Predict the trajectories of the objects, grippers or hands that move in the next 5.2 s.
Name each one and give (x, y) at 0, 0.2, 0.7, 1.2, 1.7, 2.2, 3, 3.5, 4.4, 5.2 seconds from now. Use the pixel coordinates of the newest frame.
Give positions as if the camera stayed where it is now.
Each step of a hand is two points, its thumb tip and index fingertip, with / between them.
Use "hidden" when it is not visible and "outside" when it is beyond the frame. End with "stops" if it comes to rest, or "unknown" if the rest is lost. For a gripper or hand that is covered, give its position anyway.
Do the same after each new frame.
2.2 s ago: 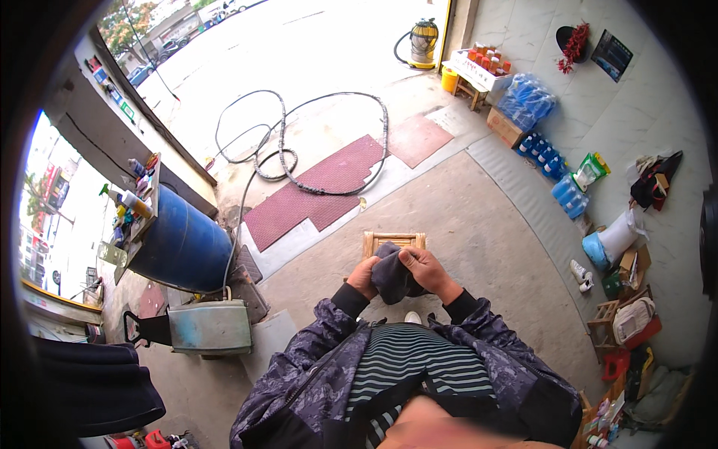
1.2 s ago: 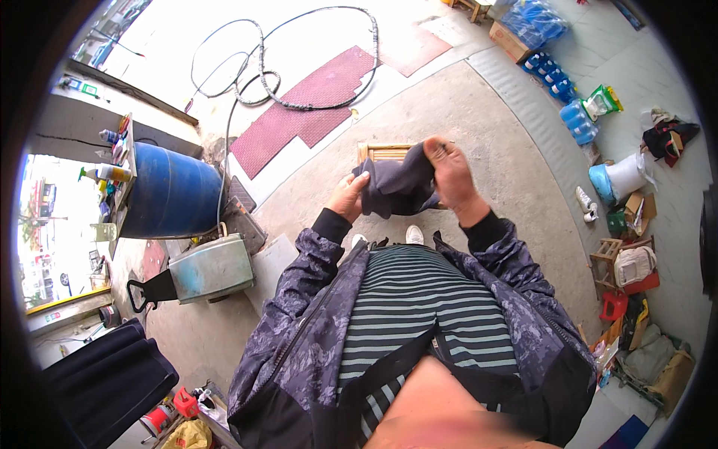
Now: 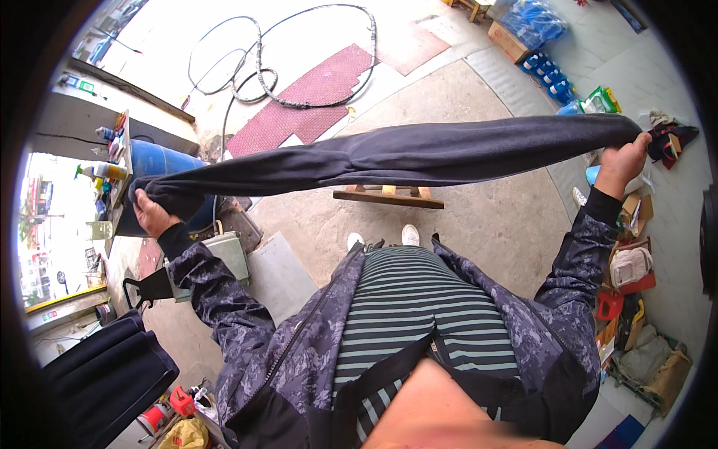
dark gray towel: (387, 155) (376, 167) (380, 196) (379, 179) (386, 180) (396, 178) (383, 184) (374, 182) (402, 184) (394, 181)
left hand: (138, 191)/(143, 184) (139, 185)/(140, 182) (315, 103)/(316, 97) (361, 141)/(370, 140) (338, 125)/(354, 132) (367, 156)/(377, 162) (360, 154)/(376, 155) (347, 141)/(372, 147) (397, 181)/(387, 169) (379, 157)/(383, 151)
right hand: (646, 133)/(635, 121) (635, 122)/(623, 117) (407, 88)/(399, 88) (400, 133)/(390, 142) (433, 115)/(421, 124) (366, 207)/(363, 185) (405, 173)/(404, 166) (392, 185)/(392, 175) (400, 155)/(396, 158) (402, 156)/(401, 137)

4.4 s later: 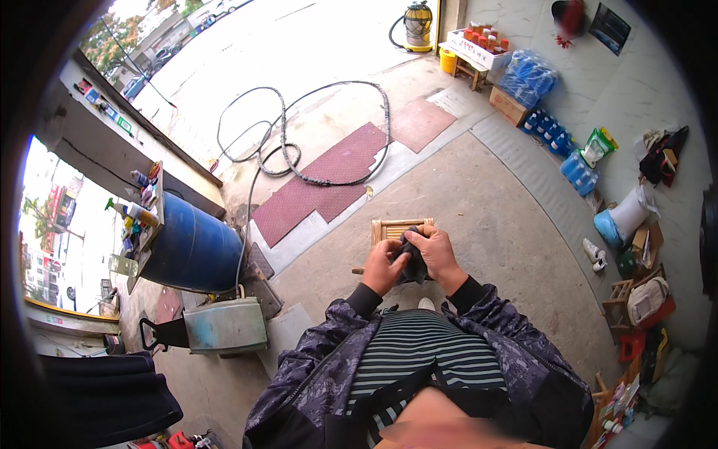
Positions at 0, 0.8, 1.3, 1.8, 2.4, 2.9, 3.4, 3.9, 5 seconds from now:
dark gray towel: (412, 258) (404, 256) (405, 258) (403, 262) (411, 264) (404, 267) (408, 253) (399, 212) (425, 229)
left hand: (407, 256)/(399, 246) (391, 235)/(395, 230) (398, 243)/(401, 232) (391, 238)/(398, 233) (385, 238)/(399, 230) (391, 242)/(400, 234) (395, 245)/(398, 237) (388, 215)/(386, 202) (421, 255)/(414, 243)
right hand: (409, 232)/(406, 235) (411, 233)/(410, 217) (409, 237)/(408, 231) (403, 247)/(400, 236) (409, 250)/(407, 235) (411, 255)/(405, 245) (428, 218)/(422, 215) (436, 137)/(426, 128) (456, 189)/(448, 182)

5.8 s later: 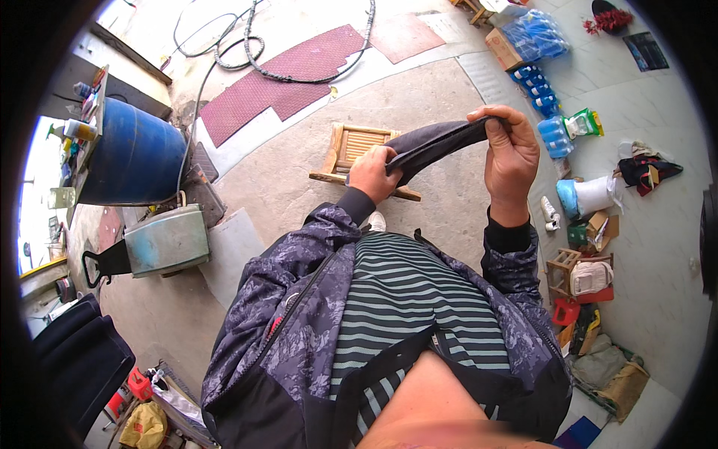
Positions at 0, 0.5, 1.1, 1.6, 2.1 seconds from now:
dark gray towel: (426, 146) (418, 158) (403, 165) stops
left hand: (398, 170)/(392, 157) (362, 179)/(358, 168) (325, 191)/(320, 182) (318, 188)/(322, 185) (332, 189)/(331, 181)

